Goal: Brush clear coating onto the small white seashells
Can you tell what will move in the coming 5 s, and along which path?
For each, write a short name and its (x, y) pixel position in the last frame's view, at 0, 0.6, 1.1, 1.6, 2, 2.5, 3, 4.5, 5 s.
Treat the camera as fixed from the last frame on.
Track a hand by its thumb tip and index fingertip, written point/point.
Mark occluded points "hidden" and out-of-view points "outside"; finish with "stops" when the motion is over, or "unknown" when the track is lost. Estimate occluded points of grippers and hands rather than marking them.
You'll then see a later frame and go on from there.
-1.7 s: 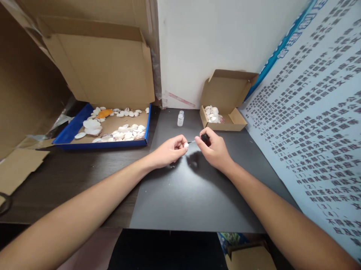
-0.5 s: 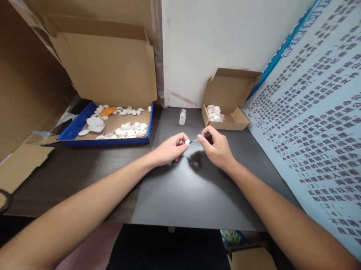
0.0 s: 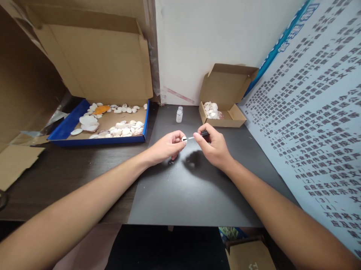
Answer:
small white seashell: (184, 140) (183, 139) (182, 136) (181, 137) (181, 136) (182, 137) (182, 136) (177, 134) (170, 129)
left hand: (191, 143)/(184, 143) (183, 139)/(182, 140) (184, 137)/(179, 139) (182, 137)/(179, 138) (181, 138)/(180, 138) (183, 139)/(180, 140) (183, 139)/(181, 139) (180, 133)/(176, 136) (170, 124)/(171, 132)
right hand: (194, 135)/(200, 140) (192, 136)/(197, 141) (194, 134)/(197, 138) (192, 136)/(196, 139) (190, 138)/(192, 142) (192, 137)/(194, 142) (191, 138)/(192, 143) (194, 135)/(195, 140) (198, 131)/(199, 138)

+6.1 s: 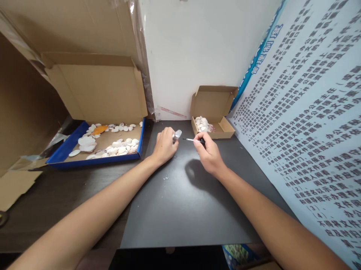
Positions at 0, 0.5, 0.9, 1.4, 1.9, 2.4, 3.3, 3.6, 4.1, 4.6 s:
small clear coating bottle: (177, 136) (179, 146) (180, 148) stops
left hand: (175, 140)/(174, 138) (177, 151)/(177, 147) (177, 151)/(177, 151) (179, 153)/(180, 153) (179, 152)/(178, 152) stops
right hand: (195, 141)/(195, 144) (195, 141)/(198, 143) (199, 142)/(200, 144) (192, 147)/(193, 149) (191, 146)/(194, 148) (191, 145)/(191, 143) (195, 142)/(191, 134) (195, 140)/(194, 137) stops

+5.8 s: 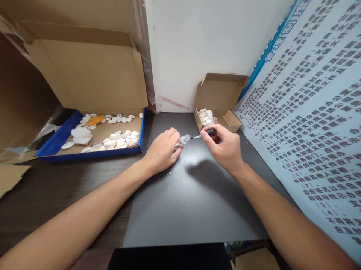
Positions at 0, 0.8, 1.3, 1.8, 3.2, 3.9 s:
small white seashell: hidden hidden hidden hidden (173, 123) (177, 149)
black-capped applicator brush: (202, 135) (203, 135) (203, 136) (203, 135) (211, 141) (202, 145)
small clear coating bottle: (183, 140) (186, 143) (186, 144) (186, 143) (178, 124) (179, 125)
left hand: (180, 146)/(179, 147) (185, 150)/(182, 151) (185, 150)/(182, 152) (184, 150)/(181, 151) (177, 129)/(175, 126) (182, 153)/(177, 153)
right hand: (202, 133)/(203, 135) (202, 133)/(203, 135) (201, 134)/(202, 136) (203, 133)/(204, 135) (211, 129)/(212, 139) (203, 134)/(204, 146)

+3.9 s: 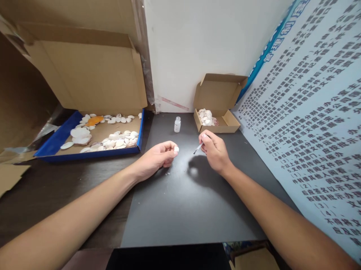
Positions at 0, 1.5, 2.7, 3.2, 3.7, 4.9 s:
small white seashell: (176, 149) (183, 159) (184, 162) (182, 159) stops
black-capped applicator brush: (201, 145) (195, 151) (196, 151) (196, 152) stops
left hand: (181, 153)/(176, 154) (186, 163)/(180, 164) (187, 164)/(181, 166) (187, 162)/(179, 163) (184, 159)/(180, 161) (186, 158)/(180, 160)
right hand: (201, 134)/(203, 146) (192, 143)/(202, 153) (193, 143)/(204, 153) (193, 143)/(204, 153) (195, 143)/(205, 153) (193, 146)/(204, 156)

